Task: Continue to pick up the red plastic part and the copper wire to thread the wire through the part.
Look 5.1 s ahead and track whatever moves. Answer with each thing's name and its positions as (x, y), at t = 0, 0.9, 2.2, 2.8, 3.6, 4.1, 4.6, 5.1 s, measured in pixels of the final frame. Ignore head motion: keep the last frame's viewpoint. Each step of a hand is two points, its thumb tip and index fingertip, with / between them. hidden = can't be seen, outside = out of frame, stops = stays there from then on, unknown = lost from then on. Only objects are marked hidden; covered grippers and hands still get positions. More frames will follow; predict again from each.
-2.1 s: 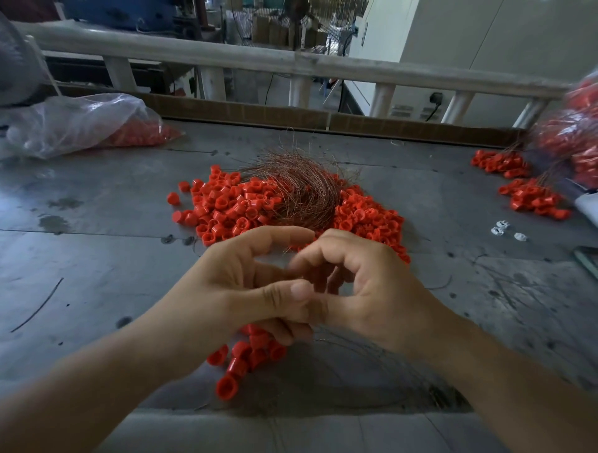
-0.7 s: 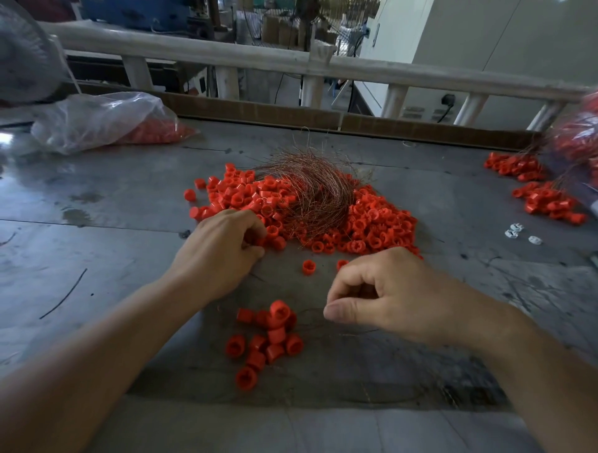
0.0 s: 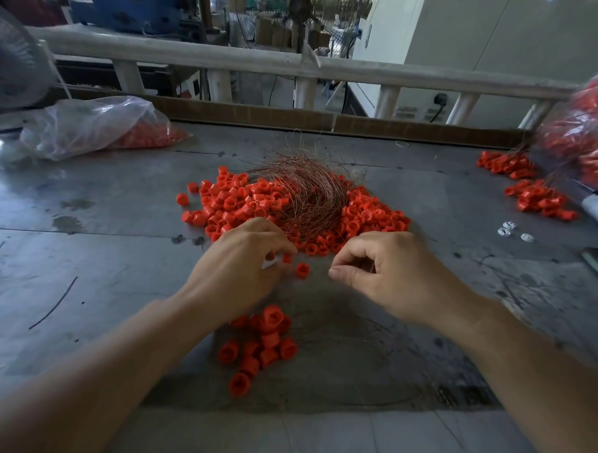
red plastic cap: (286, 258) (305, 274) (300, 251) (300, 255) (308, 251) stops
thin copper wire: hidden (329, 257) (328, 236) (313, 260) (324, 254) (324, 254) (326, 255) (326, 262)
left hand: (286, 266)/(298, 252) (310, 288)/(327, 269) (301, 277)/(315, 247) (314, 287)/(317, 252) (295, 268)/(319, 245) (298, 273)/(322, 240) (296, 268)/(320, 243) (296, 272)/(323, 248)
right hand: (323, 270)/(326, 272) (324, 263)/(307, 241) (330, 239)/(326, 237) (313, 263)/(313, 269) (324, 255)/(313, 260) (323, 256)/(316, 254) (325, 258)/(319, 257) (315, 273)/(338, 257)

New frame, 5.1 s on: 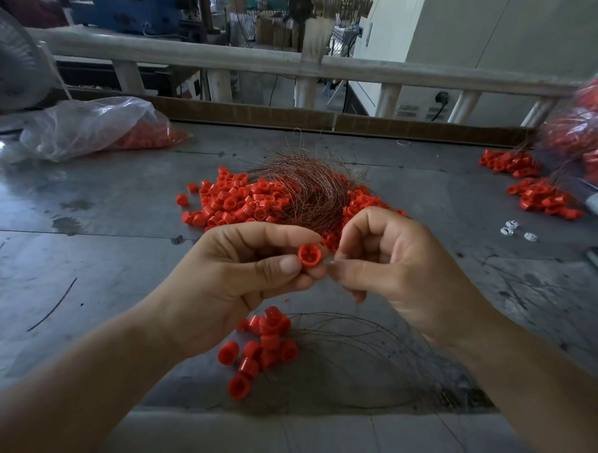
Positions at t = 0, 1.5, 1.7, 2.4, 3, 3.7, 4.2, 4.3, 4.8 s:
red plastic cap: (310, 255) (307, 265) (307, 265) (308, 271) (309, 276) (313, 280) (307, 281) (306, 281) (300, 282)
small red plastic insert: hidden (335, 243) (327, 251) (315, 270) (313, 276) (315, 280) (309, 281) (308, 281) (301, 282)
thin copper wire: (327, 263) (338, 293) (338, 293) (339, 304) hidden hidden hidden hidden (346, 322)
left hand: (297, 274)/(324, 250) (301, 282)/(321, 263) (301, 280)/(325, 259) (306, 286)/(323, 266) (307, 287)/(329, 271) (307, 292)/(330, 256) (330, 284)/(336, 234) (330, 282)/(335, 239) (313, 276)/(326, 246)
right hand: (316, 274)/(339, 258) (336, 254)/(327, 232) (324, 270)/(315, 244) (306, 286)/(301, 258) (303, 288)/(303, 265) (291, 285)/(283, 272) (293, 283)/(304, 291) (294, 287)/(303, 295) (296, 284)/(294, 273)

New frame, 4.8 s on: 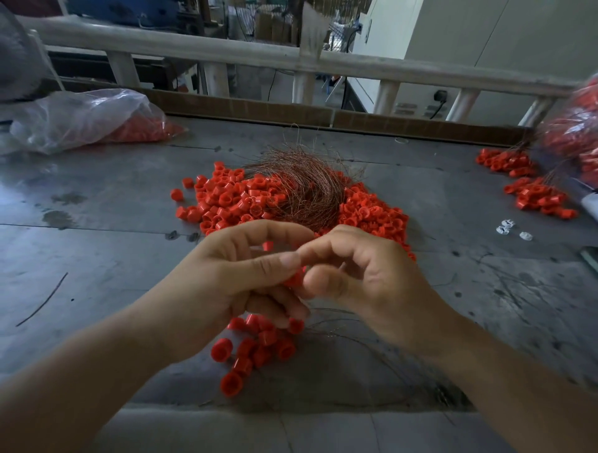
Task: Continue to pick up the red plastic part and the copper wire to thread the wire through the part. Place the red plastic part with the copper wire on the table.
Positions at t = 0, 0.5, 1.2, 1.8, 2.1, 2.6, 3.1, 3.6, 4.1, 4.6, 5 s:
red plastic cap: (294, 278) (268, 321) hidden hidden hidden hidden hidden hidden hidden hidden hidden
red plastic cap: hidden hidden hidden hidden (254, 238) (260, 243) (268, 250) (281, 253) (289, 255) (297, 256) (299, 251)
small red plastic insert: (296, 278) (268, 321) hidden hidden hidden hidden hidden hidden hidden hidden hidden
thin copper wire: (341, 319) (331, 311) hidden hidden hidden hidden hidden hidden hidden hidden hidden
thin copper wire: hidden hidden hidden hidden hidden hidden hidden (365, 199) (326, 229) (312, 250) (314, 249)
left hand: (308, 273)/(322, 242) (283, 260)/(295, 248) (288, 314)/(291, 322) (251, 238)/(257, 202) (256, 243)/(261, 231) (266, 239)/(268, 243) (275, 258)/(293, 245) (285, 271)/(300, 237) (299, 289)/(310, 245) (310, 284)/(318, 245) (320, 291)/(317, 247)
right hand: (290, 281)/(288, 270) (316, 272)/(319, 276) (291, 328)/(291, 305) (285, 318)/(291, 312) (289, 308)/(296, 307) (312, 264)/(310, 255) (297, 267)/(301, 239) (367, 191)/(370, 182) (331, 234)/(322, 222) (306, 255)/(311, 249) (312, 259)/(318, 253)

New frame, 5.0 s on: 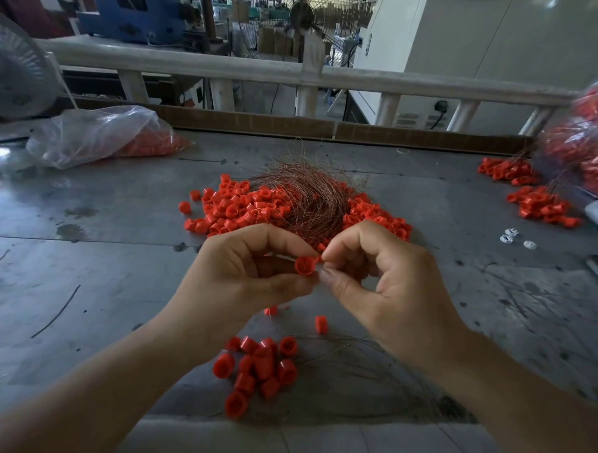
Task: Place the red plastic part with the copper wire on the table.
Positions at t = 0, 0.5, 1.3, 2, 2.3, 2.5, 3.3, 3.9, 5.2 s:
red plastic cap: (305, 265) (315, 261) (308, 265) (307, 268) (308, 270) (309, 270) (310, 273) (302, 269) (309, 282)
small red plastic insert: hidden hidden hidden hidden (352, 256) (353, 256) (371, 223) (315, 266) (313, 283)
thin copper wire: (319, 263) (330, 264) (327, 269) (351, 305) (353, 307) (353, 306) (356, 307) (344, 309) (343, 325)
left hand: (325, 305)/(322, 261) (300, 279)/(326, 250) (295, 287)/(318, 261) (296, 291)/(317, 269) (300, 288)/(320, 268) (301, 286)/(322, 266) (311, 290)/(327, 271) (295, 285)/(319, 261) (309, 299)/(327, 287)
right hand: (317, 272)/(323, 268) (324, 267)/(329, 261) (316, 277)/(334, 261) (369, 226)/(378, 226) (352, 259)/(340, 239) (348, 256)/(344, 245) (376, 226)/(360, 217) (311, 280)/(303, 259) (305, 295)/(303, 269)

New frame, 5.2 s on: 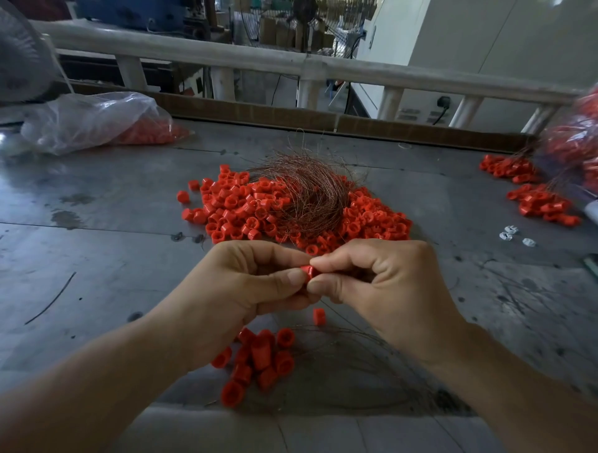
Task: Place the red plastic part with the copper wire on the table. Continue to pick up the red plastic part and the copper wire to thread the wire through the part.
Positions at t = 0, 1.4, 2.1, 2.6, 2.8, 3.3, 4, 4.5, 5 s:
red plastic cap: (307, 273) (307, 290) (253, 271) (253, 321) stops
red plastic cap: hidden hidden (261, 251) (261, 251) (263, 255) (286, 261) (283, 259) (311, 277) (300, 263)
small red plastic insert: (312, 273) (307, 291) (254, 270) (255, 318) hidden hidden hidden hidden hidden
thin copper wire: (341, 316) hidden (290, 297) hidden hidden hidden hidden hidden hidden
left hand: (308, 289)/(327, 277) (322, 277)/(327, 249) (257, 234)/(262, 223) (264, 256)/(271, 243) (265, 261)/(270, 259) (291, 266)/(298, 258) (290, 263)/(297, 253) (317, 289)/(332, 259) (321, 288)/(315, 259)
right hand: (304, 286)/(302, 259) (288, 305)/(286, 264) (308, 297)/(307, 303) (290, 322)/(300, 324) (303, 301)/(311, 308) (311, 266)/(302, 224) (327, 237)/(319, 229) (322, 238)/(318, 233) (332, 236)/(329, 234)

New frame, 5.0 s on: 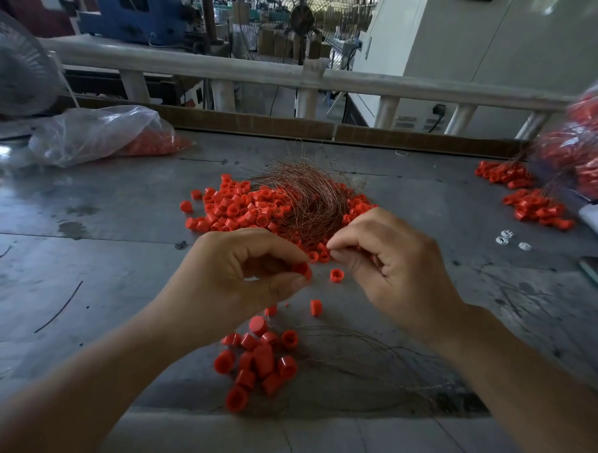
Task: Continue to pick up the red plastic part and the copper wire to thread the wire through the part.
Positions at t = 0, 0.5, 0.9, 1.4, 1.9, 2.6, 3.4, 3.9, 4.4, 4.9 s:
red plastic cap: (302, 270) (296, 257) (296, 259) (296, 257) (292, 253) (303, 262) (306, 259) (313, 268) (306, 261) (308, 267)
thin copper wire: (326, 248) (325, 249) (327, 248) (335, 242) (333, 245) (318, 266) (323, 264) (328, 281) (339, 304) (339, 308)
left hand: (323, 293)/(317, 266) (304, 285)/(316, 247) (305, 291)/(315, 251) (300, 288)/(311, 259) (301, 279)/(318, 242) (303, 286)/(326, 249) (294, 276)/(321, 245) (304, 285)/(328, 265) (296, 279)/(324, 260) (300, 284)/(324, 267)
right hand: (333, 243)/(330, 241) (330, 246)/(327, 248) (333, 249)/(329, 251) (341, 244)/(337, 246) (338, 245)/(334, 247) (320, 268)/(318, 272) (326, 269)/(316, 267) (304, 295)/(328, 271) (359, 263)/(366, 263) (351, 255)/(351, 244)

